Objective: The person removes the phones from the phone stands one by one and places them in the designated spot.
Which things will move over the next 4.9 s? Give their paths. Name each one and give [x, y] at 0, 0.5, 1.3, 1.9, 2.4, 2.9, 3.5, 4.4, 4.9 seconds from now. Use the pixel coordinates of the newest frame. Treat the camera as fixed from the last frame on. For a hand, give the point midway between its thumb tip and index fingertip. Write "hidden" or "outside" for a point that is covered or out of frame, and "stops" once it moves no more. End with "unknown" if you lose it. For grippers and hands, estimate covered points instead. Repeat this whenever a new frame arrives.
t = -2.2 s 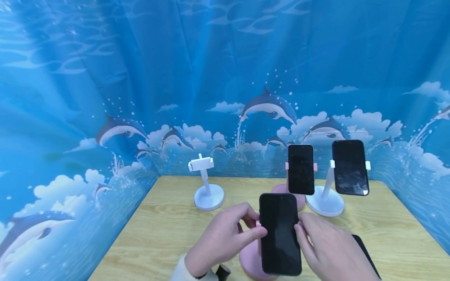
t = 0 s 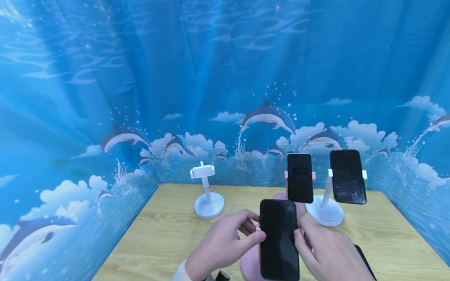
left hand: [264, 229] [262, 235] [263, 237] [263, 235] [264, 232] [263, 233] [264, 238] [265, 240] [265, 236]
right hand: [297, 238] [299, 239] [298, 239] [296, 238] [296, 237] [276, 209] [253, 206] [254, 207] [257, 211]

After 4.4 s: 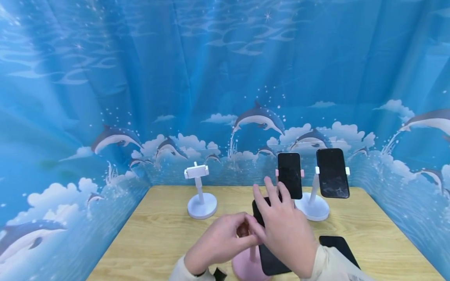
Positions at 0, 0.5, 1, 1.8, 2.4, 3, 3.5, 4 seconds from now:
right hand: [249, 203] [252, 207] [251, 205] [254, 206] [256, 205] [256, 207] stops

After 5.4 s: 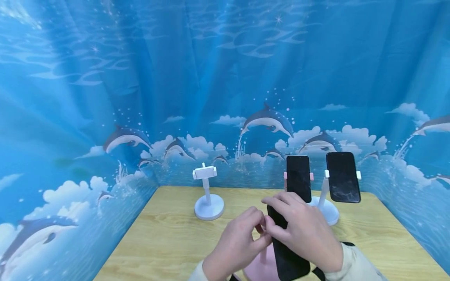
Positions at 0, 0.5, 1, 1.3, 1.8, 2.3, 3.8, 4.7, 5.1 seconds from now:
large black smartphone: [287, 240] [287, 242] [290, 242] [295, 247] [341, 261] [369, 257] [383, 274] [372, 273] [375, 266]
pink phone stand: [264, 254] [264, 253] [266, 251] [266, 250] [267, 250] [268, 249] [269, 247] stops
right hand: [263, 210] [261, 213] [267, 217] [277, 227] [331, 239] [356, 222] [364, 251] [351, 239] [318, 210]

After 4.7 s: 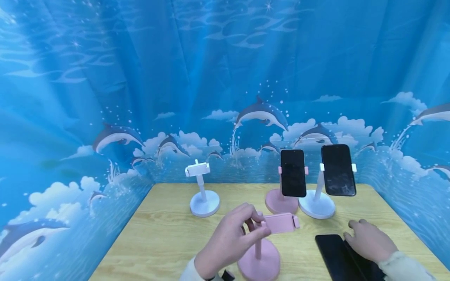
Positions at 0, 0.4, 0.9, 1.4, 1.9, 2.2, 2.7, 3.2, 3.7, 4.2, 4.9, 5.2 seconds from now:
large black smartphone: [367, 266] [368, 260] [370, 253] stops
pink phone stand: [259, 245] [259, 245] [259, 245] [260, 246] [248, 229] [241, 202] [243, 191] stops
left hand: [266, 228] [266, 227] [265, 228] [270, 224] [254, 195] [241, 168] [240, 163] [241, 172] [232, 189] [241, 195] stops
right hand: [346, 233] [311, 206] [299, 216] [303, 215] [305, 212] [304, 209] [300, 212] [297, 211] [299, 207] [295, 206] [300, 192] [308, 174]

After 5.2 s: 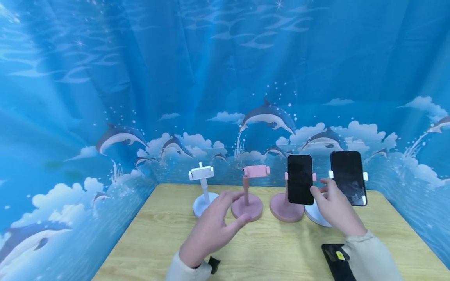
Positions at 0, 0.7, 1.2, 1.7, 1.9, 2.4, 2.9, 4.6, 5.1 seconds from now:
black smartphone with light blue edge: [300, 180] [297, 180] [296, 179] [295, 177] [288, 190] [287, 191] [286, 193] hidden [267, 237]
pink phone stand: [287, 197] [286, 197] [285, 203] [281, 206] [279, 207] [280, 210] [280, 212] hidden [257, 251]
left hand: [249, 203] [250, 207] [249, 205] [250, 209] [250, 210] [250, 214] [250, 216] [251, 221] [257, 223]
right hand: [316, 181] [310, 178] [307, 182] [308, 180] [301, 190] unknown

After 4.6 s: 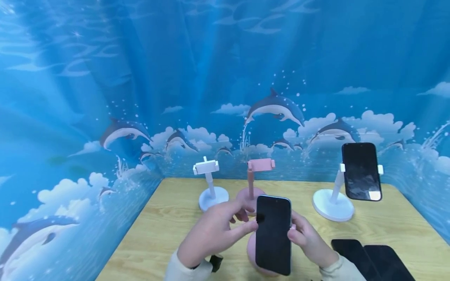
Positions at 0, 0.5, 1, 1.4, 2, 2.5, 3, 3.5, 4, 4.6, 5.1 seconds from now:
pink phone stand: hidden [264, 249] [263, 250] [260, 251] [258, 252] [258, 251] [260, 251] [260, 254] [260, 254] [259, 256] [257, 257]
left hand: [257, 218] [263, 220] [261, 227] [262, 230] [263, 223] [259, 229] [260, 232] [261, 238] stops

